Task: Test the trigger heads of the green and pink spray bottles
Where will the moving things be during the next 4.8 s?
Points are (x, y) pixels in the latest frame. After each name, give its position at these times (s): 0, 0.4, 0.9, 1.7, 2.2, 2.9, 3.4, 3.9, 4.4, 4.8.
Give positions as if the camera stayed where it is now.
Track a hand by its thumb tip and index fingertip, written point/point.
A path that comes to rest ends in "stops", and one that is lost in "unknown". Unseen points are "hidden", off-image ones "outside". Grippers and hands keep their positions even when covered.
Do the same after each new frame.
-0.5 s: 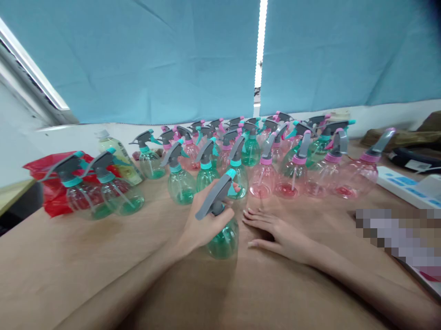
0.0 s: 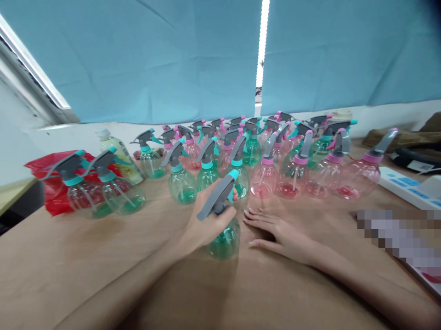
left hand: (227, 208)/(235, 200) (231, 207)/(238, 188) (232, 210)/(240, 181) (231, 208)/(238, 191) (230, 209)/(237, 201) (228, 207)/(235, 193) (229, 208)/(236, 194) (231, 208)/(238, 189) (230, 207)/(238, 189) (230, 207)/(235, 200)

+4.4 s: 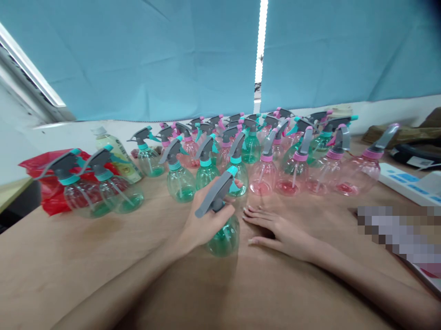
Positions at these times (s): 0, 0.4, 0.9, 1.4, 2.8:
green spray bottle with grey trigger head: (222, 217) (221, 218) (222, 216) (224, 216) (136, 210)
left hand: (229, 205)/(237, 187) (229, 205)/(234, 198) (230, 202)/(236, 185) (239, 199)/(232, 177) (143, 213)/(134, 200)
right hand: (252, 245)/(242, 215) (252, 245)/(243, 215) (252, 244)/(242, 215) (252, 245)/(242, 215) (199, 214)/(199, 198)

